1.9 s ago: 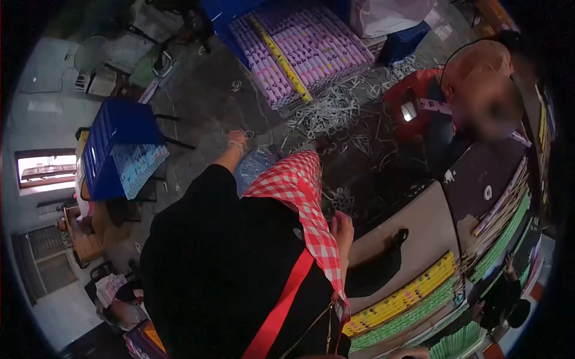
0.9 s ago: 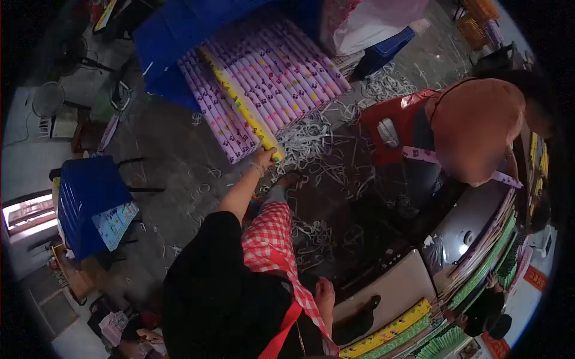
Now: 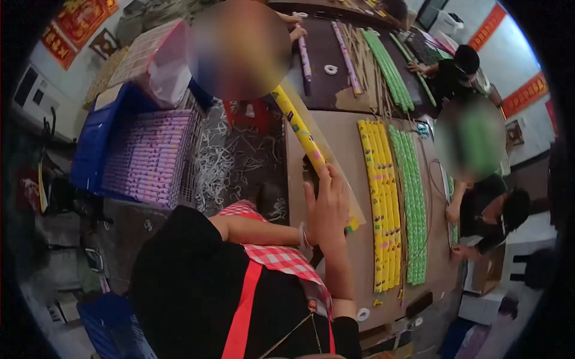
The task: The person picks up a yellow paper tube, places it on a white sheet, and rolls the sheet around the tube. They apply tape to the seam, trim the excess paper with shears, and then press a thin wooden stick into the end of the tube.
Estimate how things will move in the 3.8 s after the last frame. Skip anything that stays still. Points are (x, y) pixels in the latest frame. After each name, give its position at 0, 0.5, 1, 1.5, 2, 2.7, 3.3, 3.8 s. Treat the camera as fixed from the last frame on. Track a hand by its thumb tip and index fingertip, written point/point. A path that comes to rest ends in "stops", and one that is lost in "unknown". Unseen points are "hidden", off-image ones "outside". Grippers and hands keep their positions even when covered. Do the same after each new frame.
yellow patterned paper tube: (308, 148) (380, 143) (364, 194) (365, 211) (361, 214) (359, 210) (358, 186) (361, 183)
white tape roll: (363, 314) (363, 314) (363, 314) (363, 314) (363, 314) (366, 315) (382, 246) (367, 174)
left hand: (359, 219)/(360, 210) (352, 263)/(362, 259) (353, 168)/(364, 168) (358, 176)/(365, 175) (354, 174)/(362, 175) (354, 181)/(362, 182) (354, 180)/(357, 180) (357, 177)/(362, 173)
right hand: (311, 186)/(325, 164) (369, 211)/(384, 206) (362, 247)/(371, 243) (359, 252)/(369, 250) (357, 253)/(365, 253) (364, 310)/(365, 319) (385, 249)/(384, 244) (369, 178)/(364, 171)

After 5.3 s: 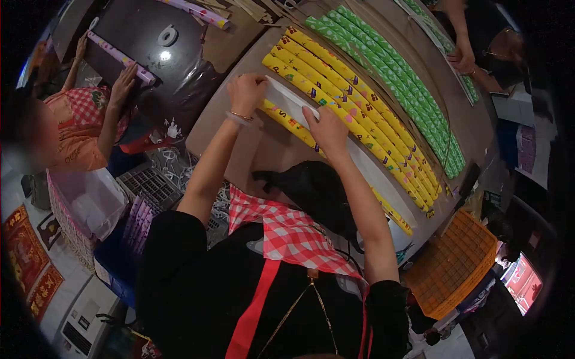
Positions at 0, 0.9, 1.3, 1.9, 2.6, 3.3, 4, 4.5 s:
white tape roll: (313, 112) (309, 109) (309, 108) (309, 109) (314, 113) (329, 125) (327, 122) (325, 121)
right hand: (306, 111)/(320, 120) (304, 107)/(317, 115) (304, 107)/(317, 115) (304, 108)/(316, 116) (309, 110)/(319, 119) (326, 121)/(338, 129) (327, 122)/(334, 127) (325, 119)/(335, 125)

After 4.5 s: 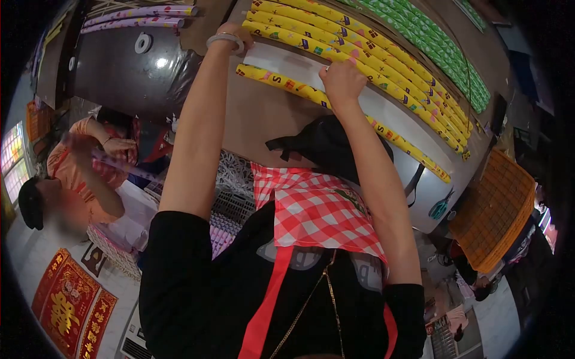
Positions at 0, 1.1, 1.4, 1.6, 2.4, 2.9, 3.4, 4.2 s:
yellow patterned paper tube: (345, 108) (347, 106) (348, 107) (348, 107) (360, 119) (353, 116) (357, 114) (359, 118)
white tape roll: (326, 69) hidden hidden hidden hidden hidden (322, 62) (337, 75)
left hand: (252, 45)/(246, 45) (255, 43)/(251, 44) (244, 46)/(238, 48) (250, 46)/(239, 46) (262, 50)/(256, 45) (251, 48)/(251, 46) (286, 60)/(285, 61) (311, 60)/(305, 56)
right hand: (327, 69)/(339, 72) (330, 64)/(338, 69) (331, 65)/(338, 69) (330, 67)/(336, 72) (332, 70)/(336, 73) (327, 70)/(332, 71) (331, 67)/(337, 71) (329, 78)/(348, 79)

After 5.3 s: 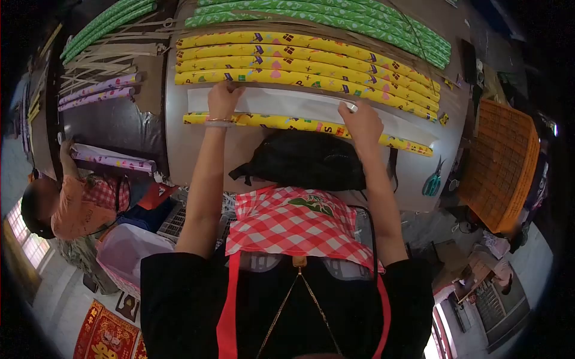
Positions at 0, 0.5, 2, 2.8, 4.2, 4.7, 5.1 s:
yellow patterned paper tube: (310, 125) (308, 125) (289, 121) (286, 118) (293, 124) (287, 118) (317, 126)
white tape roll: (349, 106) (346, 105) (343, 102) hidden (341, 101) stops
left hand: (244, 89)/(235, 91) (242, 89)/(234, 90) (241, 88)/(238, 88) (248, 99)/(247, 94) (246, 93)/(243, 89) (321, 112)/(321, 105) (316, 119)/(312, 113)
right hand: (342, 104)/(357, 112) (340, 104)/(354, 111) (338, 103)/(351, 110) (337, 109)/(351, 107) stops

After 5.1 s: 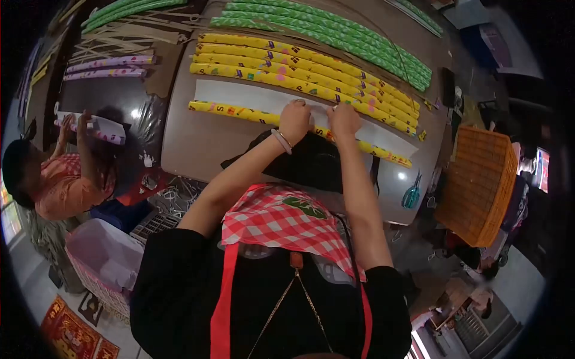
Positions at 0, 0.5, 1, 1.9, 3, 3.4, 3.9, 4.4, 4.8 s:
yellow patterned paper tube: (310, 128) (321, 132) (327, 133) (328, 133) (339, 138) (340, 138) (348, 141) (351, 140) (336, 136)
white tape roll: (330, 109) (334, 109) (375, 127) (391, 135) (397, 133) (399, 132) (393, 131) (387, 131) (391, 133)
left hand: (310, 121)/(308, 115) (323, 119)/(328, 115) (319, 114)/(327, 110) (317, 115)/(328, 109) (322, 115)/(328, 111) (323, 111)/(322, 106) (361, 128)/(360, 123) (370, 135)/(368, 134) (377, 135)/(379, 129)
right hand: (329, 111)/(338, 115) (330, 110)/(339, 113) (368, 123)/(375, 129) (386, 131)/(396, 135) (381, 134)/(389, 134) (384, 138)/(391, 136) (380, 137)/(388, 132) (390, 131)/(387, 129) (392, 138)/(395, 132)

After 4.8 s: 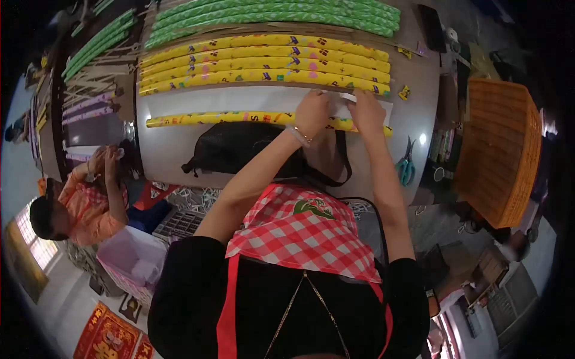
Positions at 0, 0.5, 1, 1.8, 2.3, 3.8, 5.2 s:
white tape roll: (349, 98) (351, 99) (362, 103) (395, 110) (395, 109) (389, 105) (395, 107)
left hand: (326, 104)/(329, 96) (334, 94)/(327, 97) (334, 94)/(325, 101) (337, 94)/(326, 100) (336, 95)/(330, 96) (338, 95)/(327, 99) (365, 113)/(377, 101)
right hand: (351, 104)/(354, 95) (355, 107)/(359, 97) (363, 109)/(370, 103) (389, 109)/(400, 110) (389, 108)/(399, 109) (386, 106)/(397, 103) (396, 114)/(401, 102)

